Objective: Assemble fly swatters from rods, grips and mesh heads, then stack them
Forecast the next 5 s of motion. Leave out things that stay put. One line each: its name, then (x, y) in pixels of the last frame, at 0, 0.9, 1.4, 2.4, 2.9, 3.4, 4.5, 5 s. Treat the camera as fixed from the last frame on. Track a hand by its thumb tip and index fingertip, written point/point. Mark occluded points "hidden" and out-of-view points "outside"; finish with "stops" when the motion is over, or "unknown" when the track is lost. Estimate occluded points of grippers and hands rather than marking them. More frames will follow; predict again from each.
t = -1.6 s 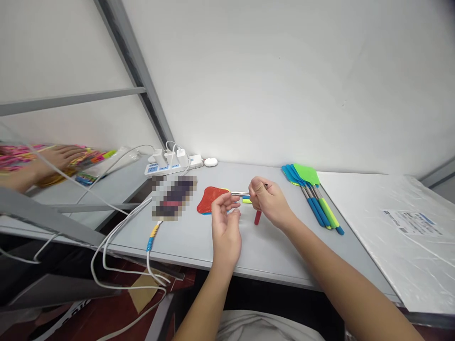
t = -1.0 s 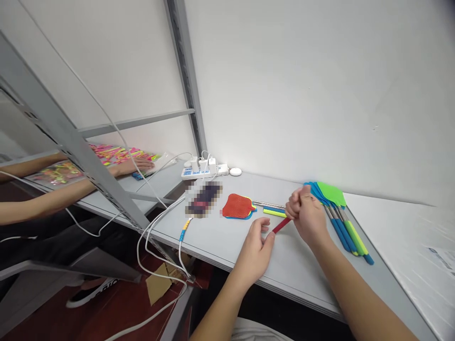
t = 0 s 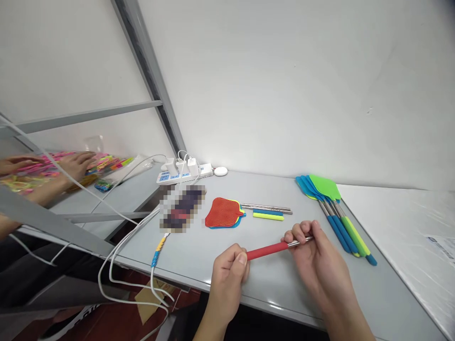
telescopic metal rod with red grip: (276, 248) (207, 236) (206, 235) (274, 243) stops
red mesh swatter head: (223, 212) (216, 216) (225, 206) (344, 231) (351, 239) stops
left hand: (243, 253)/(237, 275) (207, 231)/(218, 239) (210, 228)/(217, 233) (281, 248)/(288, 242) (272, 246)/(281, 240) stops
right hand: (316, 220)/(308, 232) (215, 230)/(214, 200) (220, 223)/(225, 187) (350, 241)/(347, 246) (357, 245)/(340, 259) (347, 244)/(340, 263) stops

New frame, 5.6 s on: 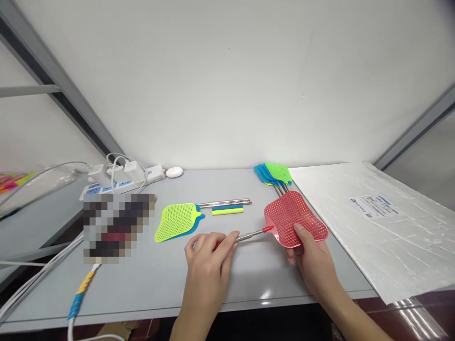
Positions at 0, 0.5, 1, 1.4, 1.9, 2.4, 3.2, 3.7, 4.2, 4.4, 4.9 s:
telescopic metal rod with red grip: (227, 242) (228, 242) (227, 243) (228, 242) (241, 238) (251, 239) (244, 254) (235, 235) (230, 249) (227, 249) (231, 217)
red mesh swatter head: (294, 220) (290, 220) (295, 220) (303, 226) (317, 216) (329, 210) (301, 190) (274, 170) (265, 167) (262, 165) (179, 155)
left hand: (231, 246)/(240, 235) (231, 245)/(240, 236) (231, 245)/(240, 236) (228, 244)/(241, 239) (243, 236)/(251, 237) (260, 238)/(254, 253) (254, 232)/(258, 255) (247, 225)/(243, 239) (238, 221)/(238, 243) (235, 222)/(231, 245) (216, 201)/(231, 199)
right hand: (296, 223)/(293, 240) (293, 221)/(292, 236) (295, 224)/(294, 243) (298, 231)/(296, 252) (291, 225)/(283, 234) (302, 220)/(295, 233) (282, 207)/(278, 219) (263, 186)/(268, 202) (255, 185)/(265, 202) (253, 184)/(264, 203) (225, 223)/(220, 205)

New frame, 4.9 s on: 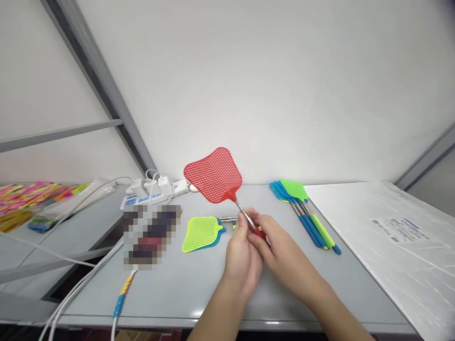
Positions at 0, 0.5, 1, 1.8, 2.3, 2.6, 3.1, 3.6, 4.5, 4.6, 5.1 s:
telescopic metal rod with red grip: (257, 231) (270, 243) (271, 258) (267, 250) (272, 252) (274, 260) (268, 260) (263, 252) (277, 249) (282, 247) (278, 239)
red mesh swatter head: (214, 175) (199, 203) (208, 219) (204, 240) (212, 245) (208, 246) (172, 239) (120, 226) (98, 222) (112, 213) (104, 203)
left hand: (244, 215)/(257, 215) (210, 213)/(225, 212) (223, 233)/(234, 231) (229, 243)/(238, 237) (243, 248)/(244, 244) (241, 251)/(238, 247) (225, 246)/(229, 241) (194, 232)/(205, 233) (171, 226)/(185, 226) (170, 221)/(183, 220) (236, 229)/(250, 227)
right hand: (252, 236)/(246, 219) (263, 243)/(258, 233) (260, 254)/(268, 277) (259, 249)/(255, 250) (259, 254)/(255, 249) (265, 260)/(269, 268) (278, 263)/(281, 269) (301, 263)/(307, 270) (308, 261)/(323, 265) (320, 262)/(333, 265) (295, 249)/(302, 246)

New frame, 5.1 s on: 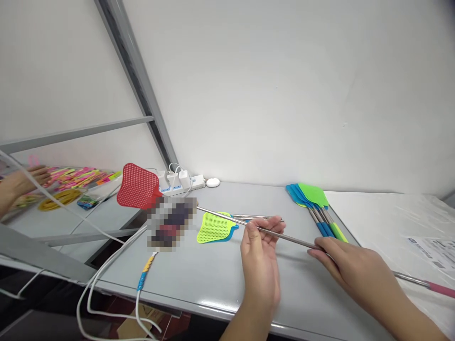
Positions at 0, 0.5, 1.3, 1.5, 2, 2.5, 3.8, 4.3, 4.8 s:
telescopic metal rod with red grip: (295, 241) (276, 229) (262, 227) (255, 226) (247, 220) (243, 220) (270, 236) (289, 243) (281, 237)
red mesh swatter head: (139, 187) (109, 176) (117, 169) (127, 195) (135, 181) (113, 179) (144, 209) (181, 220) (161, 222)
left hand: (251, 224)/(266, 224) (232, 212)/(245, 215) (261, 219)/(271, 231) (253, 216)/(263, 222) (243, 210)/(252, 217) (246, 212)/(258, 217) (149, 212)/(163, 211) (198, 221)/(209, 222) (177, 224)/(195, 218)
right hand: (313, 254)/(321, 252) (303, 241)/(310, 247) (300, 243)/(309, 252) (328, 241)/(341, 252) (337, 245)/(355, 257) (330, 245)/(345, 258) (333, 252)/(337, 252) (328, 256)/(337, 256) (333, 253)/(336, 256)

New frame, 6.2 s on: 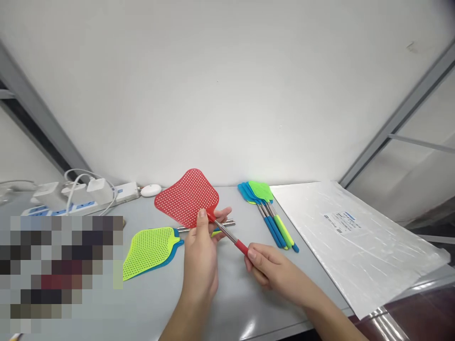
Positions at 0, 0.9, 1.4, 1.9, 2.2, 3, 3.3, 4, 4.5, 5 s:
telescopic metal rod with red grip: (243, 249) (280, 213) (276, 219) (276, 220) (275, 220) (270, 220) (275, 223) stops
red mesh swatter head: (188, 199) (260, 181) (257, 189) stops
lime green grip: (216, 233) (216, 233) (216, 233) (216, 233) (216, 233) (216, 233) (204, 246) (219, 267) (205, 254) (215, 268)
bare telescopic metal rod: (226, 222) (226, 222) (226, 222) (226, 222) (226, 222) (226, 222) (194, 233) (208, 215) (223, 244) (257, 228)
left hand: (205, 211)/(220, 213) (204, 269)/(212, 260) (209, 267)/(216, 258) (214, 268)/(221, 261) (214, 271)/(221, 264) (217, 265)/(221, 243) (215, 268)/(214, 243) (214, 282)/(223, 262) (209, 265)/(201, 247) (217, 269)/(225, 255)
right hand: (250, 248)/(250, 271) (280, 217)/(284, 215) (279, 223)/(280, 223) (270, 222)/(278, 211) (270, 229)/(283, 208) (264, 224)/(271, 205) (206, 224)/(207, 221) (216, 211)/(217, 211) (230, 236)/(230, 235) (259, 214)/(258, 214)

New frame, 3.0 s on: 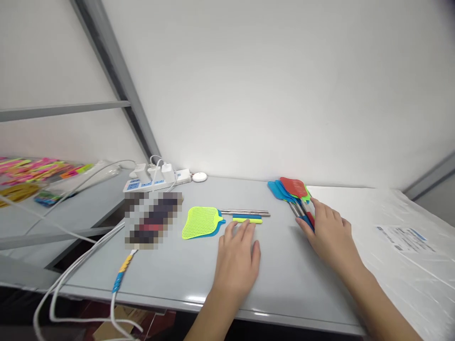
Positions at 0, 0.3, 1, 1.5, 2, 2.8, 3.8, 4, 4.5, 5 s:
lime green grip: (247, 221) (246, 225) (257, 246) (247, 229) (254, 243) (253, 242) (274, 228) hidden hidden hidden
bare telescopic metal rod: (245, 211) (241, 212) (258, 199) (272, 217) (301, 207) (288, 210) (279, 201) (281, 205) (268, 201) (262, 205)
left hand: (256, 242)/(258, 225) (253, 244)/(253, 224) (250, 256)/(259, 242) (251, 239)/(244, 223) (257, 243)/(263, 235) (267, 234)/(267, 247) (295, 235)/(285, 239) unknown
right hand: (301, 217)/(310, 200) (245, 208)/(245, 206) (255, 197)/(256, 198) (271, 218)/(270, 218) (302, 203)/(301, 203) (287, 208)/(282, 211) (280, 178)/(278, 195) (277, 185)/(275, 202) (264, 190)/(263, 205) (264, 209)/(261, 195)

